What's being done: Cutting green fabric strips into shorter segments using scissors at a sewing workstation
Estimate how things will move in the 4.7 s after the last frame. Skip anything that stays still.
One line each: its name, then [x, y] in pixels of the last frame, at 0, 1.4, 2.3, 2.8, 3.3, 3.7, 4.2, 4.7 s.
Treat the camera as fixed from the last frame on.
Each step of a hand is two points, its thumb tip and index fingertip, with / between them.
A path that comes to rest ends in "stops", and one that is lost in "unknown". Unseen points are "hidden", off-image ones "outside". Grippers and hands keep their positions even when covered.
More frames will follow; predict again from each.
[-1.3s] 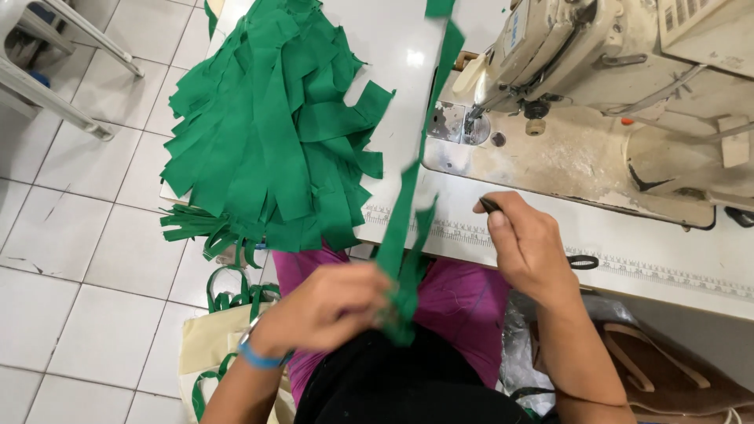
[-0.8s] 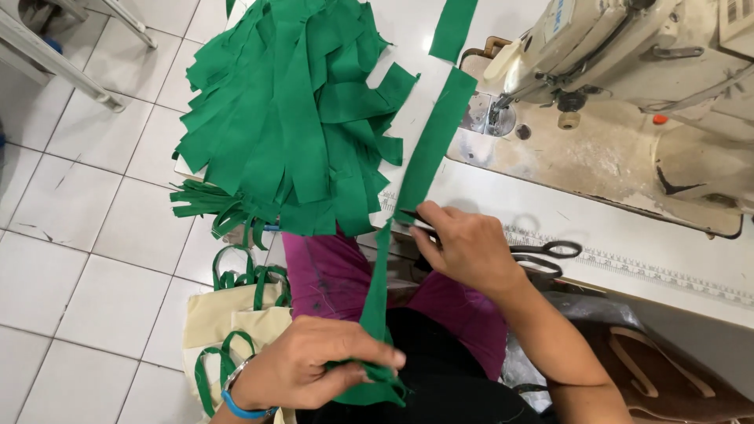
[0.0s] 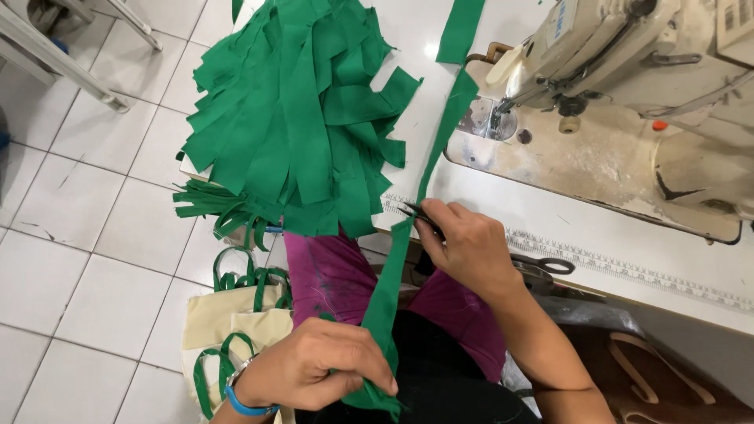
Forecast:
black scissors: [492, 245] [508, 225] [478, 264] [550, 251] [524, 239] [529, 239] [534, 239] [523, 253]
chain of linked green fabric strips: [438, 147] [433, 129] [439, 148] [463, 149] [454, 141] [470, 132] [428, 133] [451, 140]
bunch of cut green strips: [371, 391] [388, 383] [414, 277] [372, 353] [377, 343] [426, 299] [353, 351] [373, 324]
left hand: [369, 366]/[390, 382] [371, 373]/[390, 386] [427, 252]/[445, 245] [368, 362]/[395, 377] [370, 326]/[387, 334] [422, 296]/[434, 297] [360, 411]/[381, 413] [376, 307]/[404, 295]
right hand: [421, 224]/[426, 212] [429, 199]/[437, 186] [458, 274]/[460, 261] [476, 220]/[477, 203] [449, 208]/[448, 194] [453, 315]/[450, 297] [451, 218]/[465, 202] [441, 234]/[441, 225]

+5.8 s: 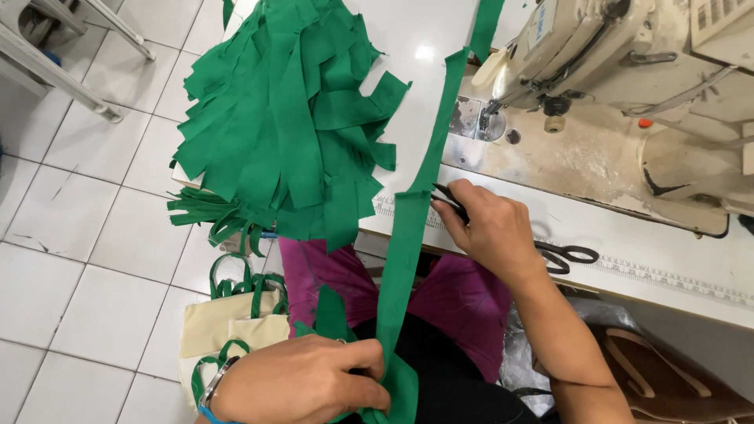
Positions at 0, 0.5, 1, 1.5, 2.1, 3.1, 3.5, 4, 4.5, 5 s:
black scissors: [521, 236] [548, 272] [507, 307] [515, 294] [523, 239] [536, 282] [506, 263] [505, 278] [497, 288] hidden
chain of linked green fabric strips: [437, 141] [454, 151] [447, 156] [425, 161] [432, 163] [449, 146] [467, 144] [471, 155] [465, 171] [417, 150]
bunch of cut green strips: [371, 383] [381, 288] [407, 353] [410, 314] [388, 398] [419, 282] [370, 329] [310, 130] [315, 137] [315, 137]
left hand: [372, 401]/[385, 403] [363, 280]/[389, 286] [381, 340]/[407, 345] [391, 307]/[409, 303] [358, 386]/[386, 396] [414, 282]/[429, 268] [352, 325]/[389, 273] [330, 44]/outside [451, 227]/[419, 224] [368, 400]/[378, 378]
right hand: [439, 203]/[455, 197] [444, 272]/[451, 261] [444, 329]/[439, 310] [444, 302]/[440, 288] [449, 218]/[466, 197] [454, 284]/[440, 265] [434, 258]/[437, 258] [444, 266]/[446, 269] [423, 304]/[413, 286] [507, 292]/[480, 292]

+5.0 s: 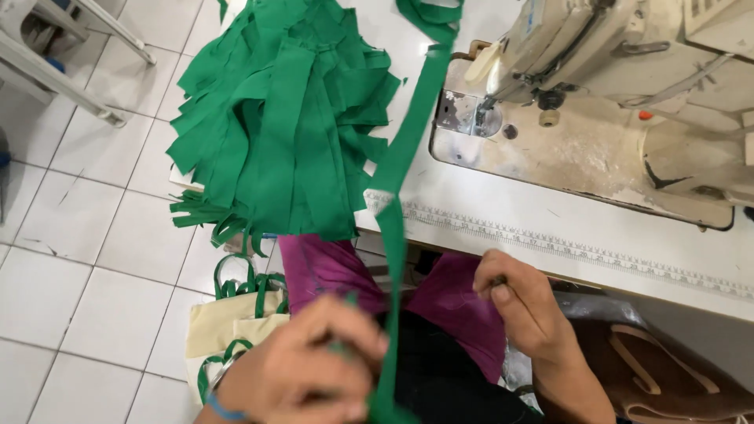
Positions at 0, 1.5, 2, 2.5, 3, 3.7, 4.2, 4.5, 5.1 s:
black scissors: hidden [529, 234] [529, 236] [553, 276] [503, 249] [475, 310] [470, 327] [461, 292] [486, 277]
chain of linked green fabric strips: [404, 147] [438, 179] [444, 157] [429, 134] [410, 136] [423, 144] [432, 145] [424, 148] [441, 149]
bunch of cut green strips: [353, 353] [400, 372] [378, 257] [397, 300] [372, 393] [388, 302] [410, 330] [401, 346] [312, 74]
left hand: [357, 401]/[368, 378] [408, 395]/[403, 389] [384, 237]/[391, 209] [381, 307]/[401, 307] [365, 350]/[386, 367] [388, 281]/[405, 281] [418, 320]/[433, 319] [397, 324]/[412, 329] [323, 21]/[299, 15]
right hand: [500, 289]/[473, 290] [450, 205]/[474, 194] [447, 208]/[446, 199] [469, 265]/[465, 260] [425, 228]/[432, 222] [430, 317]/[433, 301] [450, 331]/[447, 315] [440, 292]/[416, 279] [442, 293]/[419, 272]

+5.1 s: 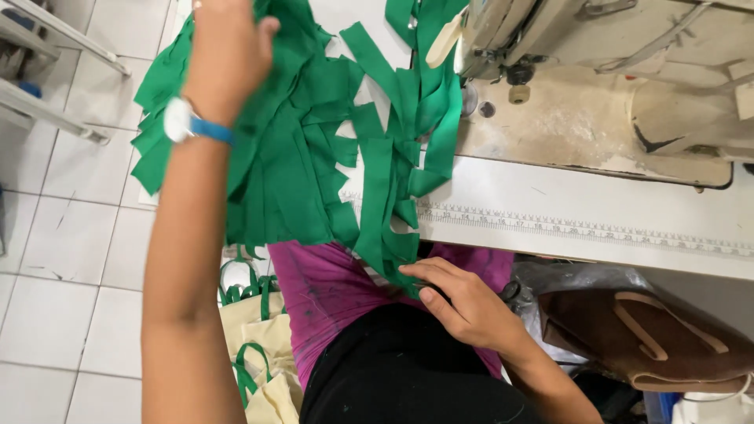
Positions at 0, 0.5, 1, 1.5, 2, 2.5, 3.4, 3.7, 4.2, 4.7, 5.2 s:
black scissors: [467, 271] [488, 255] [488, 239] [467, 266] [448, 291] [454, 294] [481, 272] [475, 282] [486, 298] [479, 283] [465, 282]
bunch of cut green strips: [265, 77] [239, 130] stops
bunch of cut green strips: hidden hidden [415, 217] [403, 205] [386, 275] [385, 279] [390, 287] [387, 286] [388, 274] stops
left hand: [274, 17]/[247, 14] [435, 254]/[422, 227] [415, 218]/[416, 214] [400, 208]/[411, 205] [380, 268]/[393, 261] [377, 267]/[390, 261] [385, 286]/[398, 281] [393, 282]/[400, 255] [397, 293]/[398, 274] [387, 298]/[389, 290] [386, 294]/[386, 286]
right hand: [424, 291]/[402, 269] [511, 215]/[453, 194] [510, 193]/[458, 168] [483, 232]/[465, 227] [417, 290]/[421, 285] [419, 293]/[419, 286] [428, 273]/[428, 259] [420, 282]/[420, 271] [418, 300]/[418, 290] [424, 274]/[420, 263] [407, 282]/[406, 270]

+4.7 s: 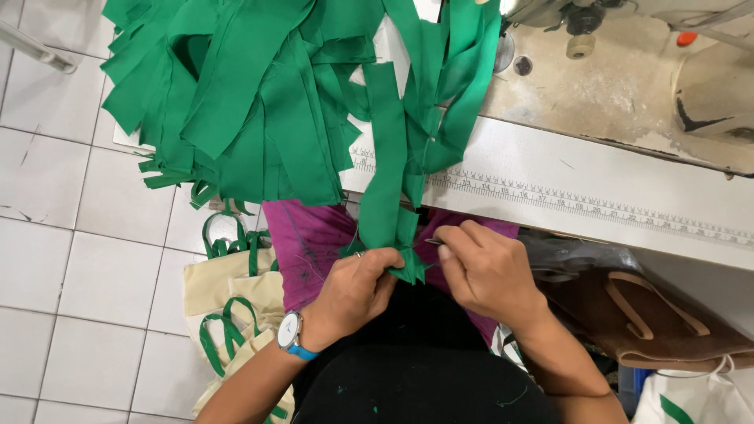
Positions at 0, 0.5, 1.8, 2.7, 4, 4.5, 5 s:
black scissors: [501, 261] [488, 260] [514, 257] [557, 237] [520, 252] [512, 250] [509, 239]
chain of linked green fabric strips: [436, 100] [439, 99] [445, 111] [452, 98] [434, 104] [424, 114] [427, 118]
bunch of cut green strips: [395, 250] [394, 246] [393, 240] [281, 45] [286, 60] stops
left hand: [395, 268]/[399, 261] [394, 265]/[397, 257] [391, 257]/[414, 246] [336, 41]/[330, 32] [435, 252]/[438, 221] [425, 258]/[428, 229] [416, 252]/[417, 239]
right hand: [441, 248]/[436, 236] [424, 256]/[422, 243] [437, 235]/[437, 224] [531, 209]/[509, 206] [451, 246]/[459, 236] [445, 248]/[443, 236] [437, 226]/[436, 215]

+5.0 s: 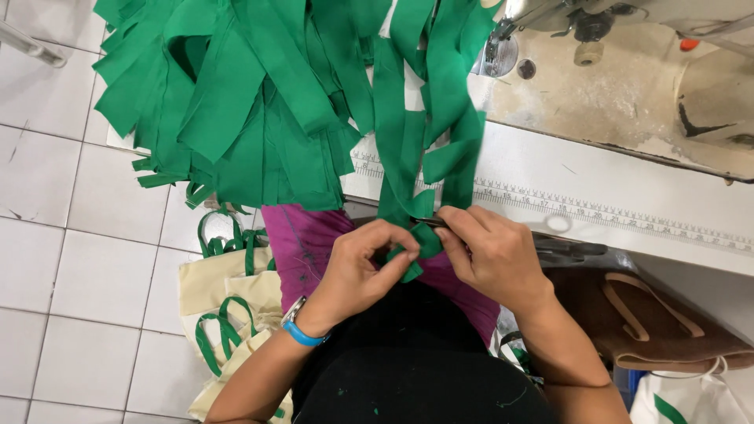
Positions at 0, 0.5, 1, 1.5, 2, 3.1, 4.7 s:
black scissors: [512, 241] [525, 238] [524, 234] [585, 249] [643, 264] [522, 237] [458, 110]
chain of linked green fabric strips: [430, 118] [431, 107] [423, 90] [437, 77] [437, 77] [432, 95] [453, 252]
set of three green strips: [415, 245] [434, 224] [436, 227] [584, 243] [635, 107] stops
left hand: [418, 254]/[420, 241] [403, 237]/[416, 228] [401, 260]/[417, 256] [645, 191]/[621, 192] [607, 196]/[607, 170] [427, 240]/[426, 205] [363, 343]/[373, 330]
right hand: [439, 228]/[438, 216] [457, 221]/[458, 206] [455, 216]/[454, 200] [637, 224]/[636, 210] [659, 254]/[624, 248] [439, 229]/[442, 220] [377, 100]/[385, 11]

